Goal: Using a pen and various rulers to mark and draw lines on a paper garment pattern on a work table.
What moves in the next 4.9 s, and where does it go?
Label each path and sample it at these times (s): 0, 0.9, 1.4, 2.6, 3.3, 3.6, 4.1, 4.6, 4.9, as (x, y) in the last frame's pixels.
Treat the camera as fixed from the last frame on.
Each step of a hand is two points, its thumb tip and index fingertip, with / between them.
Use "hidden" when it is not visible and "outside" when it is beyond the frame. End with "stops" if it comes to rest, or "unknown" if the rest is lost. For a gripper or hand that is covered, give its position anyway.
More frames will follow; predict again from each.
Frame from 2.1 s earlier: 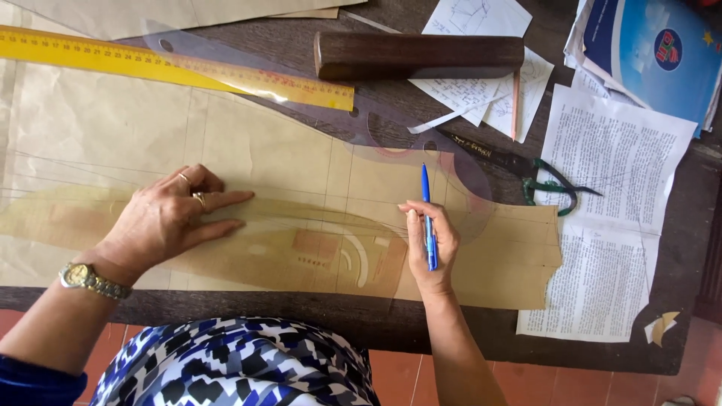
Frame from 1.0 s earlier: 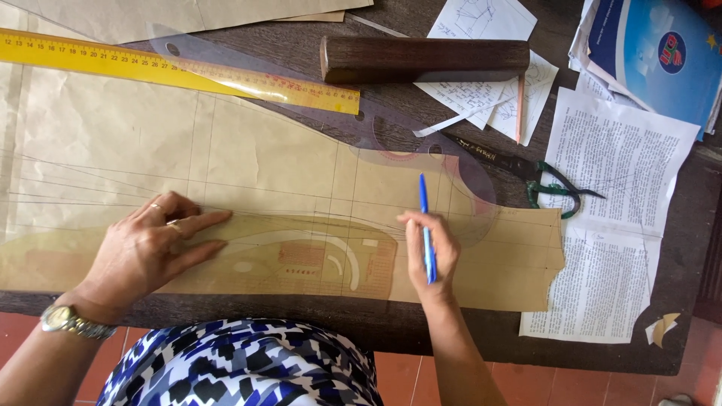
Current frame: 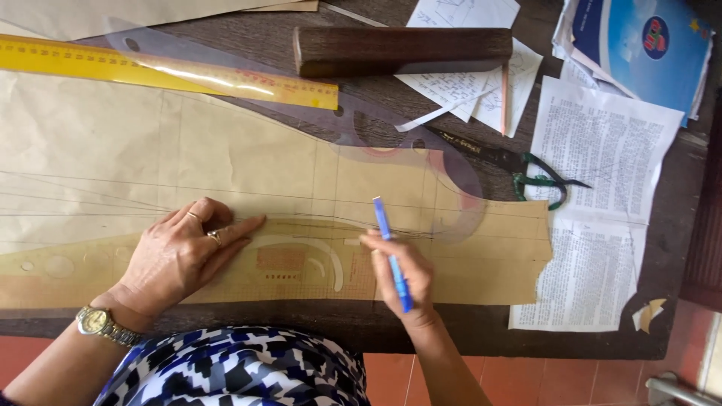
blue ballpoint pen: (393, 255) (409, 221) (403, 222) (392, 219) (385, 217) (383, 219) (363, 222) (380, 223) (349, 226)
translucent yellow curved ruler: (192, 266) (196, 266) (199, 267) (197, 266) (192, 267) (189, 269) (169, 281) (119, 299) (101, 296)
left hand: (241, 239)/(261, 216) (235, 237)/(247, 215) (235, 238)/(246, 217) (235, 239)/(245, 218) (235, 240)/(245, 218) (235, 236)/(244, 222) (223, 244)/(232, 227) (161, 274)/(168, 246) (148, 253)/(152, 229)
right hand: (375, 250)/(369, 244) (389, 216)/(388, 208) (379, 217)/(374, 205) (365, 221)/(361, 217) (358, 219)/(354, 216) (354, 220)/(351, 215) (332, 217)/(326, 211) (358, 210)/(345, 200) (326, 223)/(317, 204)

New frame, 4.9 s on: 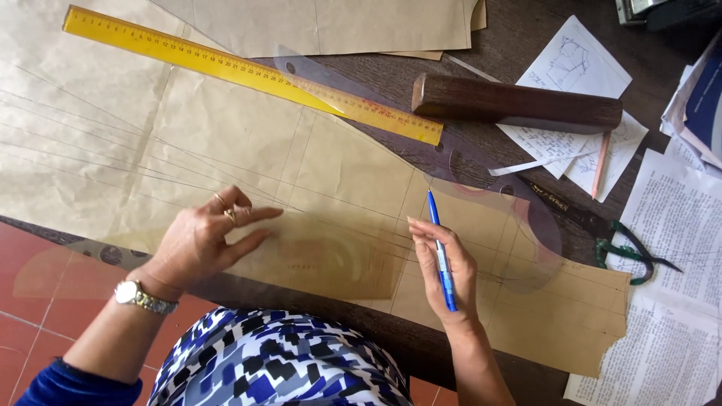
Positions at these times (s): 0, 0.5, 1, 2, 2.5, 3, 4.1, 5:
blue ballpoint pen: (441, 250) (457, 244) (501, 252) (469, 293) (553, 263) (514, 232) (493, 227) (495, 235)
translucent yellow curved ruler: (231, 259) (251, 247) (330, 256) (293, 254) (330, 239) (329, 201) (319, 184) (307, 183)
left hand: (270, 234)/(277, 215) (314, 196)/(317, 176) (285, 264)/(285, 194) (232, 253)/(254, 184) (251, 189)/(251, 183) (270, 141)/(261, 138) (272, 162)/(269, 144) (251, 180)/(250, 156)
right hand: (420, 243)/(416, 224) (438, 235)/(433, 215) (479, 238)/(484, 222) (452, 281)/(448, 266) (533, 248)/(534, 231) (492, 224)/(515, 199) (471, 219)/(486, 204) (478, 224)/(488, 213)

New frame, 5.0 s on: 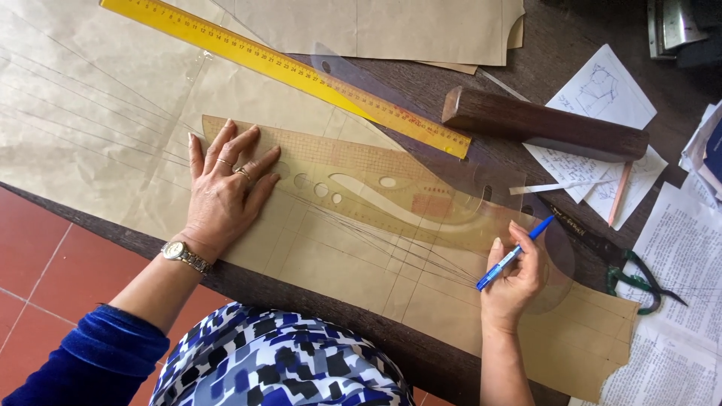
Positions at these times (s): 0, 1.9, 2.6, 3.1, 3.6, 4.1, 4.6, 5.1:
blue ballpoint pen: (514, 253) (536, 201) (539, 226) (574, 284) (408, 237) (464, 249) (465, 250) (471, 255)
translucent yellow curved ruler: (367, 189) (218, 38) stops
clear pink French curve ruler: (465, 171) (461, 157) (451, 165) (442, 202) (365, 196) (348, 185) (349, 188) (353, 197)
left hand: (277, 176)/(280, 151) (161, 3)/(164, 10) (315, 130)/(319, 81) (340, 158)/(330, 152) (256, 161)/(277, 134) (295, 188)/(307, 168) (300, 192)/(310, 171) (299, 193)/(318, 181)
right hand: (498, 240)/(509, 231) (515, 201)/(528, 187) (518, 231)/(526, 215) (549, 271)/(555, 268) (405, 226)/(396, 221) (447, 236)/(451, 223) (449, 240)/(455, 225) (454, 242)/(460, 231)

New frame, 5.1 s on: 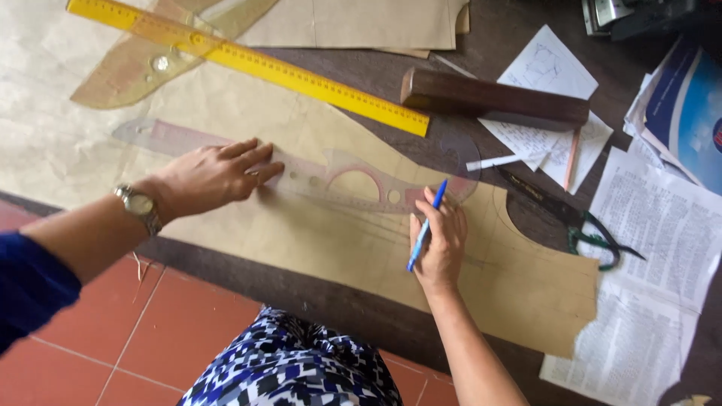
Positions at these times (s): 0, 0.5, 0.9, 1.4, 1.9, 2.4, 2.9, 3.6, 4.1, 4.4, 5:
blue ballpoint pen: (426, 226) (427, 226) (435, 229) (448, 234) (362, 159) (430, 207) (432, 215) stops
clear pink French curve ruler: (310, 178) (310, 180) (306, 177) (149, 71) (205, 73) (296, 163) (299, 158) (297, 159) (296, 167) stops
left hand: (261, 180)/(278, 167) (254, 174)/(284, 166) (258, 179)/(281, 165) (149, 13)/(169, 30) (272, 142)/(276, 139) (247, 178)/(256, 137) (248, 157)/(257, 132) (244, 160)/(247, 140) (247, 171)/(245, 148) stops
right hand: (410, 215)/(414, 204) (414, 217)/(416, 207) (425, 217)/(425, 206) (434, 211)/(430, 199) (325, 177)/(324, 130) (407, 218)/(398, 196) (400, 213)/(407, 198) (401, 211)/(408, 203) stops

